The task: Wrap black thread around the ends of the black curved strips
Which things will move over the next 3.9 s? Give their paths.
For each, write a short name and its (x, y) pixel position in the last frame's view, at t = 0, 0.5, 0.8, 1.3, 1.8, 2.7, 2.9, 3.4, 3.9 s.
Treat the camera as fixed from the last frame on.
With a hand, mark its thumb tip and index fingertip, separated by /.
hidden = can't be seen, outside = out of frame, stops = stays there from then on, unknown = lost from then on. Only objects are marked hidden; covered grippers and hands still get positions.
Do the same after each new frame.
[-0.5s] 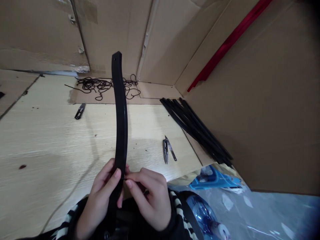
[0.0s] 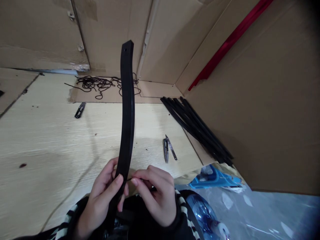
black curved strip: (127, 139) (124, 139) (126, 143) (127, 140) (124, 137) (118, 144) (106, 137) (81, 130) (87, 129)
left hand: (123, 173)/(126, 163) (126, 174)/(130, 173) (127, 175)/(130, 167) (126, 168)/(130, 170) (124, 173)/(128, 166) (125, 171)/(124, 169) (125, 163)/(122, 163) (119, 143)/(111, 157) (123, 147)/(119, 151)
right hand: (133, 177)/(130, 181) (136, 174)/(134, 177) (135, 174)/(134, 176) (134, 176)/(131, 179) (133, 174)/(134, 177) (128, 173)/(132, 177) (128, 166)/(127, 170) (119, 166)/(111, 167) (125, 152)/(123, 143)

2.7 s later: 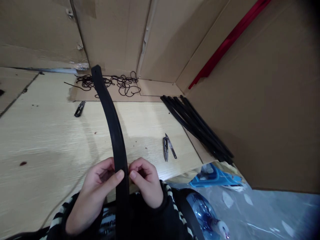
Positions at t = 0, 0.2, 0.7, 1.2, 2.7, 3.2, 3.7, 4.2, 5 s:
black curved strip: (118, 142) (105, 135) (80, 128) (86, 126) (102, 141) (113, 139) (145, 131) (143, 129) (146, 128)
length of black thread: (128, 174) hidden hidden hidden (124, 168) (126, 167) (128, 162) (129, 162) (132, 163)
left hand: (124, 168)/(123, 167) (124, 161)/(121, 161) (118, 141)/(110, 154) (122, 145)/(118, 149) (120, 164)/(120, 156) (123, 158)/(119, 134) (122, 154)/(125, 139) (127, 159)/(138, 165) (126, 158)/(140, 176)
right hand: (127, 171)/(131, 175) (127, 164)/(126, 167) (118, 164)/(111, 165) (124, 150)/(122, 141) (122, 167)/(123, 153) (125, 169)/(117, 165) (125, 165)/(126, 154) (129, 159)/(130, 158) (134, 164)/(130, 161)

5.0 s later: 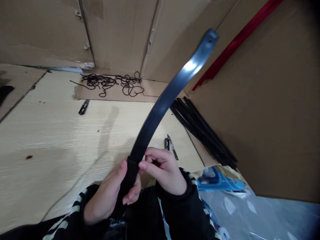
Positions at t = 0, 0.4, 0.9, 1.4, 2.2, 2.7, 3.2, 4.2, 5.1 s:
black curved strip: (149, 128) (157, 125) (152, 130) (153, 133) (159, 132) (152, 131) (147, 134) (145, 125) (160, 130)
length of black thread: (134, 162) (138, 165) (137, 166) (139, 168) (139, 170) (137, 165) (133, 170) (134, 167) (135, 167)
left hand: (127, 157)/(141, 176) (130, 162)/(144, 183) (132, 166)/(142, 185) (135, 174)/(144, 194) (129, 173)/(133, 203) (130, 166)/(138, 185) (127, 168)/(131, 202) (133, 166)/(138, 180) (133, 164)/(139, 183)
right hand: (135, 163)/(131, 159) (135, 168)/(134, 158) (139, 166)/(142, 167) (138, 168)/(142, 166) (139, 172)/(139, 163) (137, 165)/(141, 167) (132, 171)/(133, 168) (135, 162)/(146, 173) (136, 160)/(150, 169)

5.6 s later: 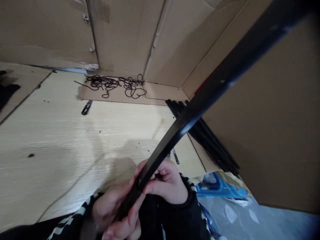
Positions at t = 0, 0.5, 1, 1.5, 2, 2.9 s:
black curved strip: (173, 135) (150, 135) (161, 135) (168, 134) (148, 137) (172, 134)
length of black thread: (139, 185) (138, 174) (138, 174) (137, 182) (137, 176) (139, 178)
left hand: (134, 177)/(130, 218) (135, 172)/(140, 193) (140, 166)/(149, 194) (134, 177)/(127, 211) (132, 169)/(137, 198) (132, 170)/(135, 208)
right hand: (139, 192)/(136, 177) (136, 176)/(138, 173) (136, 170)/(149, 174) (135, 190)/(136, 177) (133, 175)/(135, 169) (136, 187)/(136, 170)

